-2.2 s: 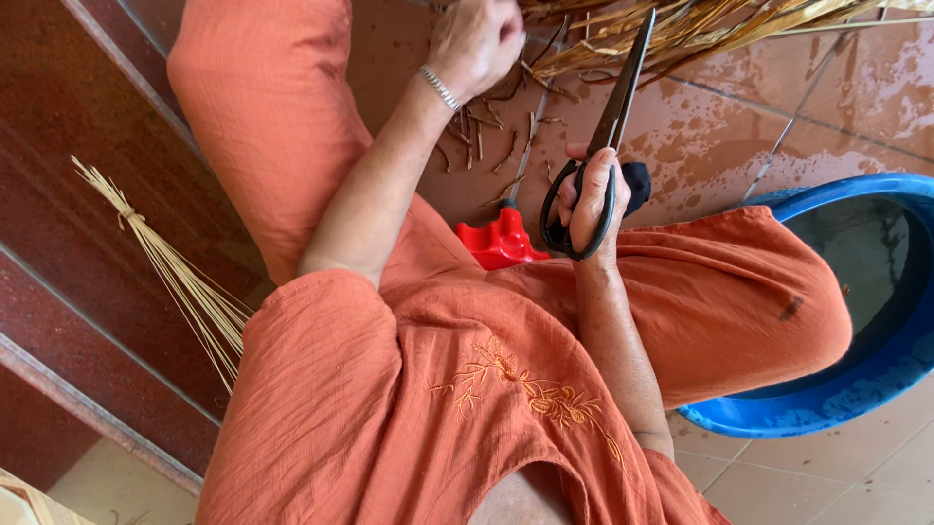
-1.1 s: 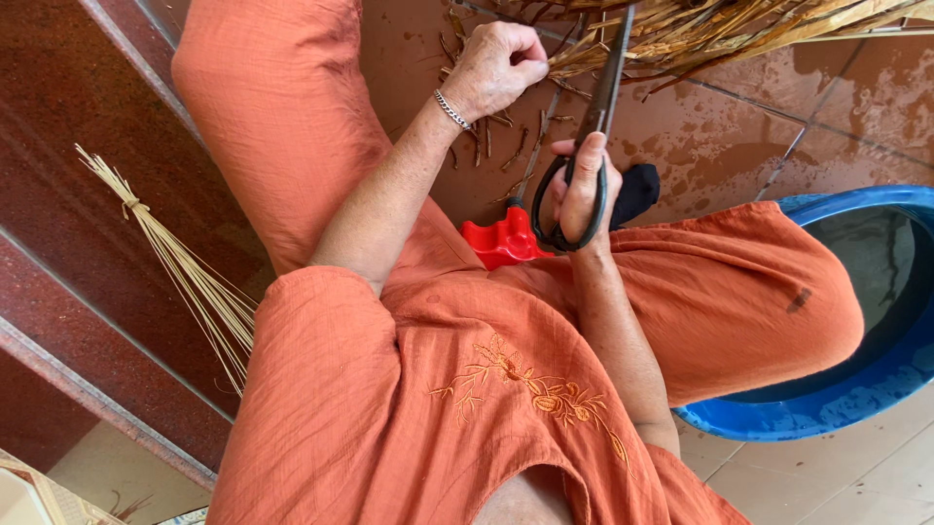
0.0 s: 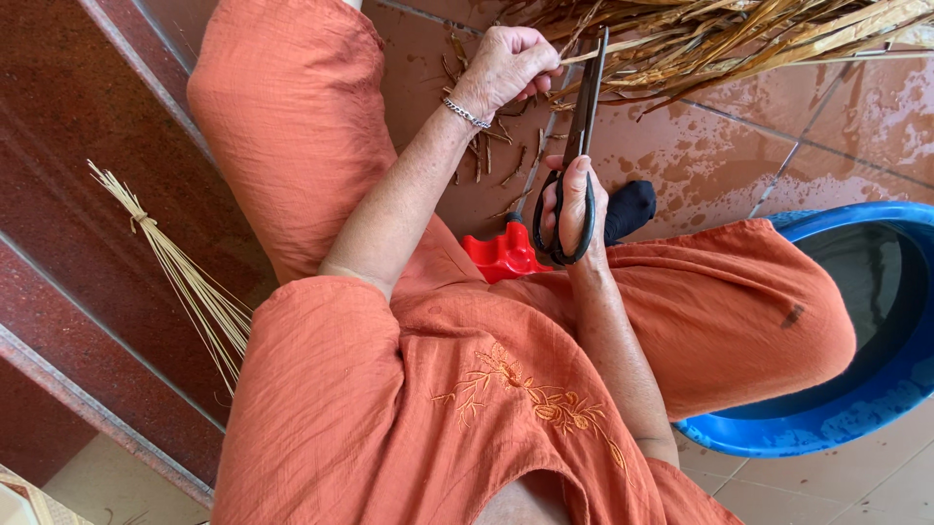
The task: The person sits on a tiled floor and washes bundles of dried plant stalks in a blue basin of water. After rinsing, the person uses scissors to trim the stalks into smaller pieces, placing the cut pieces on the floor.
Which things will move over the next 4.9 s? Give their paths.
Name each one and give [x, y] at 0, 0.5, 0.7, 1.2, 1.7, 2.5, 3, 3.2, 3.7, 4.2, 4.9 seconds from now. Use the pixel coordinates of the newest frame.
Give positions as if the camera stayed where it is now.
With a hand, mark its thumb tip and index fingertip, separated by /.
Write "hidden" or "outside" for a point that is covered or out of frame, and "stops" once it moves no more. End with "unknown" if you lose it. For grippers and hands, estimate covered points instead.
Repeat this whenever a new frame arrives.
black-handled scissors: [576, 147] [556, 171] [584, 157] [593, 150] [598, 150] [586, 150] [582, 158] [620, 155] [602, 169] [595, 158] [598, 154]
left hand: [554, 52]/[554, 65] [532, 47]/[528, 54] [521, 63]/[515, 82] [536, 85]/[524, 82] [576, 31]/[572, 31] [551, 78]/[546, 83] [504, 109]/[498, 114] [547, 80]/[548, 80] [574, 72]/[564, 80] [564, 90]/[556, 105] [559, 93]/[550, 108]
right hand: [584, 161]/[551, 166] [562, 184]/[539, 194] [591, 175]/[555, 181] [614, 154]/[564, 165] [608, 165]/[570, 165] [595, 169]/[558, 168] [582, 174]/[555, 175] [635, 161]/[585, 161] [615, 186]/[567, 177] [613, 173]/[562, 173] [619, 169]/[562, 166]

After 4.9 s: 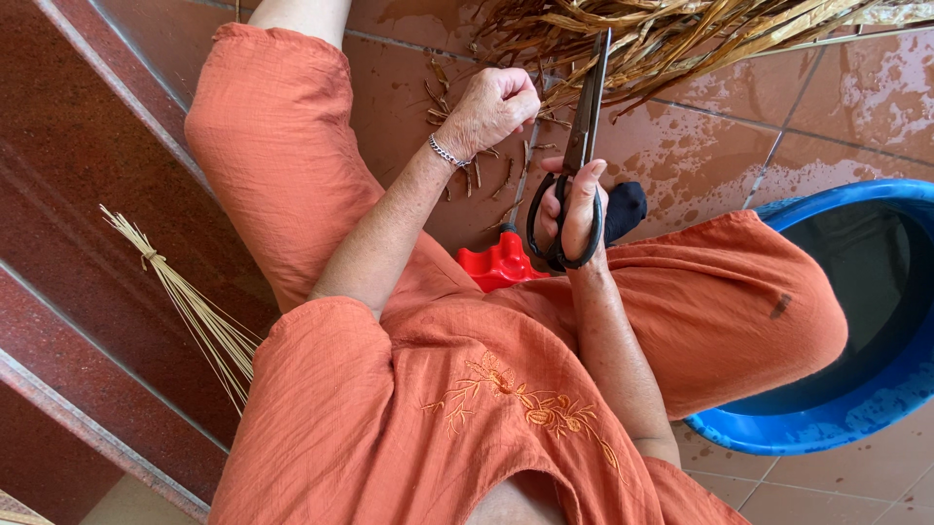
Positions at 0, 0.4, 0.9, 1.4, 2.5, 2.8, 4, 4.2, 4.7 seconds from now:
black-handled scissors: [578, 152] [599, 149] [580, 168] [554, 150] [562, 147] [566, 142] [567, 143] [568, 164] [567, 163]
left hand: [535, 97]/[528, 113] [501, 138]/[495, 135] [541, 52]/[534, 56] [526, 68]/[521, 73] [519, 62]/[513, 66] [522, 63]/[515, 63] [492, 61]/[492, 66] [530, 64]/[529, 65] [558, 63]/[547, 61]
right hand: [598, 163]/[545, 167] [614, 164]/[562, 168] [592, 177]/[549, 185] [565, 160]/[531, 171] [545, 154]/[551, 161] [548, 153]/[561, 152] [575, 153]/[543, 179] [584, 164]/[543, 191] [571, 173]/[544, 189]

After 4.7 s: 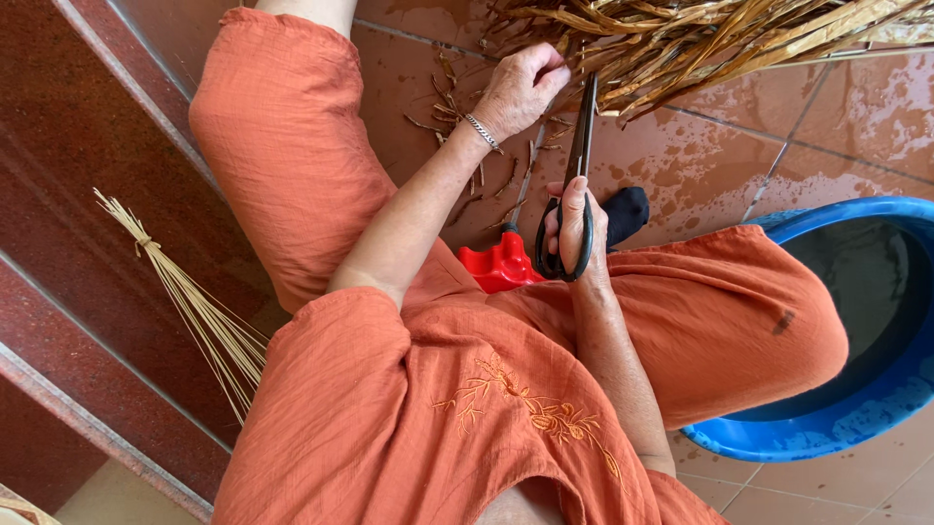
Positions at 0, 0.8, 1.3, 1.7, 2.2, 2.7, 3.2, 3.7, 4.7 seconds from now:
black-handled scissors: [576, 169] [564, 162] [568, 157] [560, 164] [586, 168] [586, 174] [596, 166] [590, 161] [572, 154]
left hand: [571, 67]/[560, 65] [552, 75]/[552, 75] [549, 88]/[548, 91] [541, 98]/[539, 99] [559, 65]/[561, 64] [583, 62]/[582, 60] [531, 56]/[538, 50] [517, 78]/[525, 70] [515, 100]/[521, 95]
right hand: [581, 179]/[551, 194] [569, 178]/[543, 179] [577, 170]/[544, 175] [559, 178]/[533, 188] [607, 176]/[551, 184] [592, 189]/[551, 188] [604, 182]/[562, 179] [610, 167]/[558, 174] [584, 167]/[543, 174]

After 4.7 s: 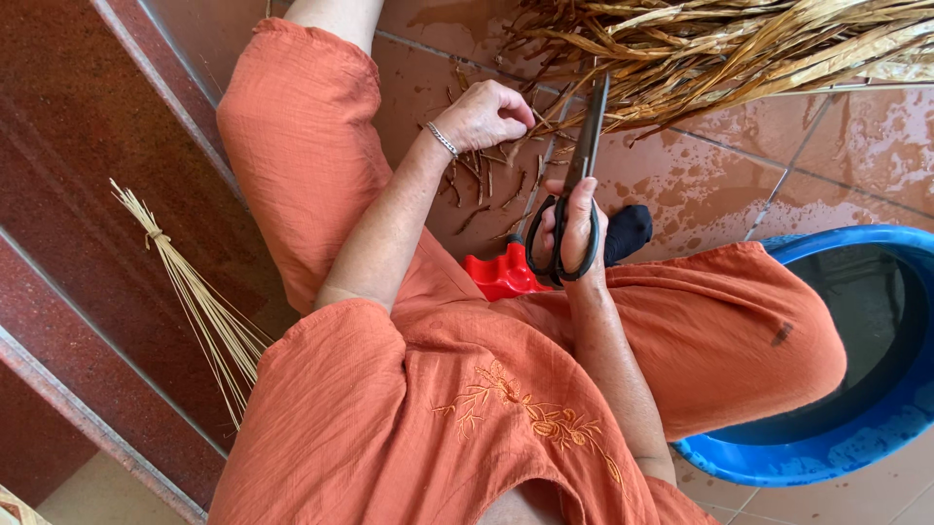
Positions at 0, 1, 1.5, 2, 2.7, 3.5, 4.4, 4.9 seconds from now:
black-handled scissors: [579, 171] [602, 191] [547, 199] [550, 183] [574, 164] [534, 191] [565, 184] [576, 163]
dried brown plant stalks: hidden [639, 84] [630, 78] [630, 81] [630, 91] [608, 82] [616, 66] hidden
left hand: [525, 117]/[532, 113] [526, 106]/[540, 112] [522, 101]/[525, 115] [526, 109]/[529, 119] [520, 105]/[520, 118] [490, 123]/[481, 103] [465, 96]/[470, 90] [459, 92]/[463, 96]
right hand: [591, 184]/[550, 189] [612, 209]/[567, 199] [563, 216]/[524, 216] [557, 199]/[524, 208] [583, 181]/[544, 184] [546, 207]/[517, 212] [590, 192]/[542, 199] [589, 171]/[549, 188]

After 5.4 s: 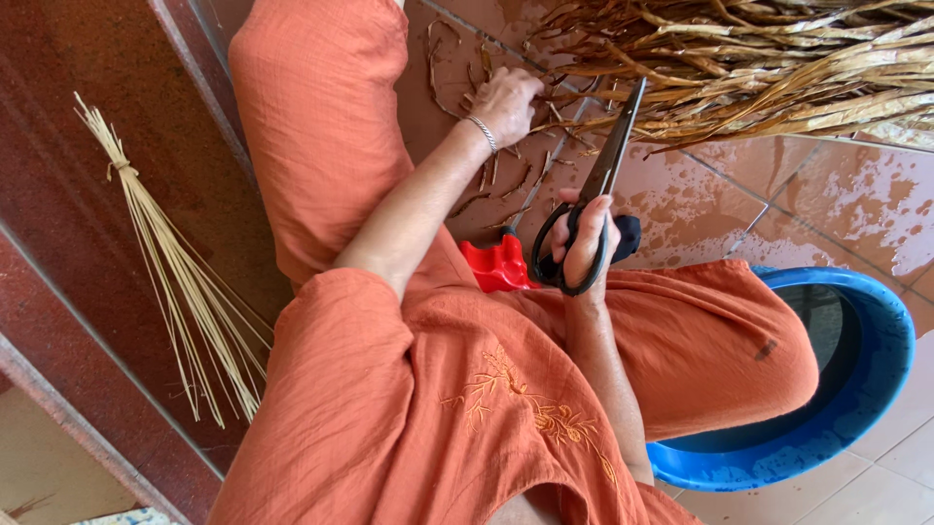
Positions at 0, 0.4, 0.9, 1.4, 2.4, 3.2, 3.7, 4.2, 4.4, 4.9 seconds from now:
black-handled scissors: [598, 182] [583, 193] [543, 198] [537, 184] [564, 195] [602, 186] [644, 178] [642, 186] [647, 192] [622, 205]
left hand: [533, 105]/[539, 96] [546, 107]/[543, 104] [521, 105]/[535, 78] [483, 116]/[495, 104] [548, 129]/[544, 131] [551, 95]/[573, 69] [601, 173]/[636, 139] [652, 44]/[656, 22] [631, 102]/[626, 95] [582, 111]/[588, 112]
right hand: [608, 199]/[566, 197] [596, 213]/[554, 203] [553, 217]/[521, 214] [537, 202]/[513, 208] [577, 212]/[536, 213] [615, 201]/[568, 197] [679, 188]/[605, 177] [665, 199]/[597, 189] [667, 208]/[605, 193] [635, 221]/[586, 208]

